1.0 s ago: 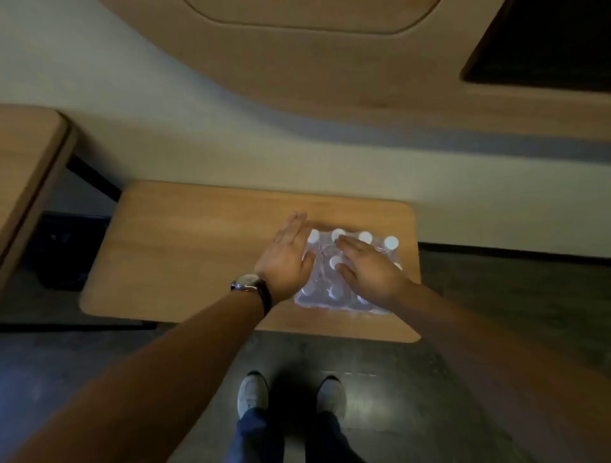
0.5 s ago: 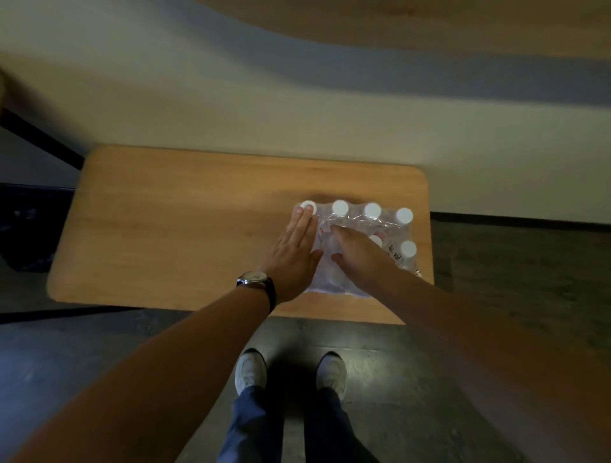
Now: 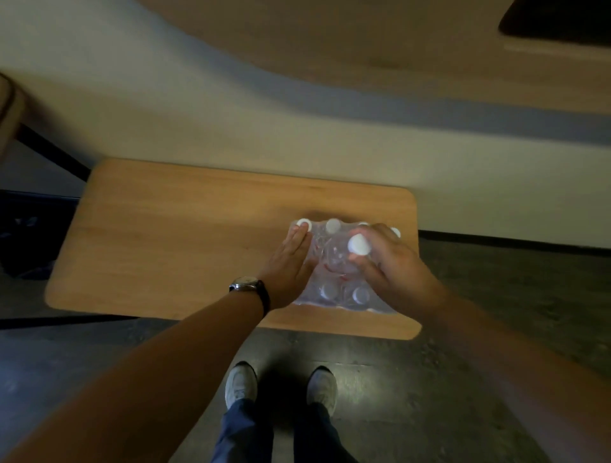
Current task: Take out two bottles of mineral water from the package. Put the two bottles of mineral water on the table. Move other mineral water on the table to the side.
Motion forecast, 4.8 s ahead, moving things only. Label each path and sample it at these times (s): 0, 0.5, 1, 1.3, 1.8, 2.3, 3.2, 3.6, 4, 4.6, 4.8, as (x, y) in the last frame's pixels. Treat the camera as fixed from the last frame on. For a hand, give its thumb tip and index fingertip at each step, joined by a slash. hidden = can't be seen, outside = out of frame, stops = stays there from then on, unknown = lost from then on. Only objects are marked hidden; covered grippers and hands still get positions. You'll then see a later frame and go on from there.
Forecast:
clear water bottle with red label: (344, 261) (328, 247) (230, 263) (53, 324) hidden hidden outside outside outside outside outside
clear water bottle with red label: (363, 266) (363, 266) (346, 271) (256, 266) hidden hidden outside outside outside outside outside
left hand: (313, 254)/(308, 229) (355, 258)/(331, 238) (258, 262)/(235, 251) (66, 313)/(67, 294) unknown
right hand: (353, 251)/(348, 232) (357, 202)/(355, 203) (341, 267)/(347, 258) (228, 223)/(237, 208) unknown

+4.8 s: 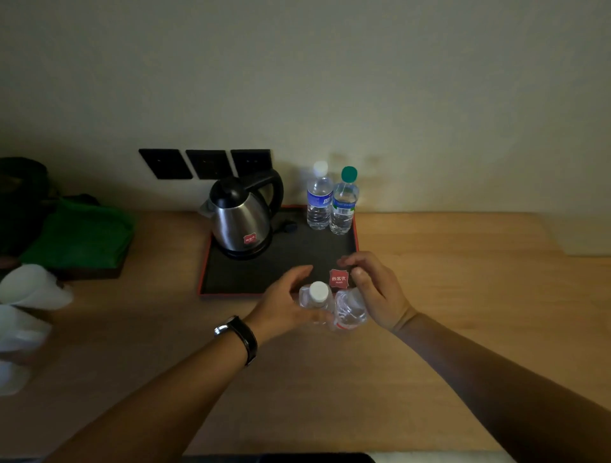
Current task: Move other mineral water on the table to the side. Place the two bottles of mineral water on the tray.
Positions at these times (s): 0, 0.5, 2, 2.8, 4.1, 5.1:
clear water bottle with red label: (316, 303) (316, 307) (316, 307) (316, 307) (319, 267) (322, 198)
clear water bottle with red label: (350, 306) (351, 308) (351, 308) (351, 308) (355, 265) (346, 195)
water bottle with blue label and white cap: (319, 197) (319, 196) (547, 319) (561, 314) (561, 314) hidden
water bottle with green cap: (344, 201) (343, 200) (591, 348) outside hidden hidden
left hand: (331, 315)/(314, 267) (321, 200)/(310, 182) (579, 313)/(576, 296) (385, 243)/(384, 233) (334, 246)/(328, 238) (331, 179)/(329, 173)
right hand: (355, 263)/(344, 261) (346, 208)/(356, 185) (596, 329)/(606, 323) (395, 247)/(392, 235) (349, 247)/(350, 233) (344, 179)/(345, 167)

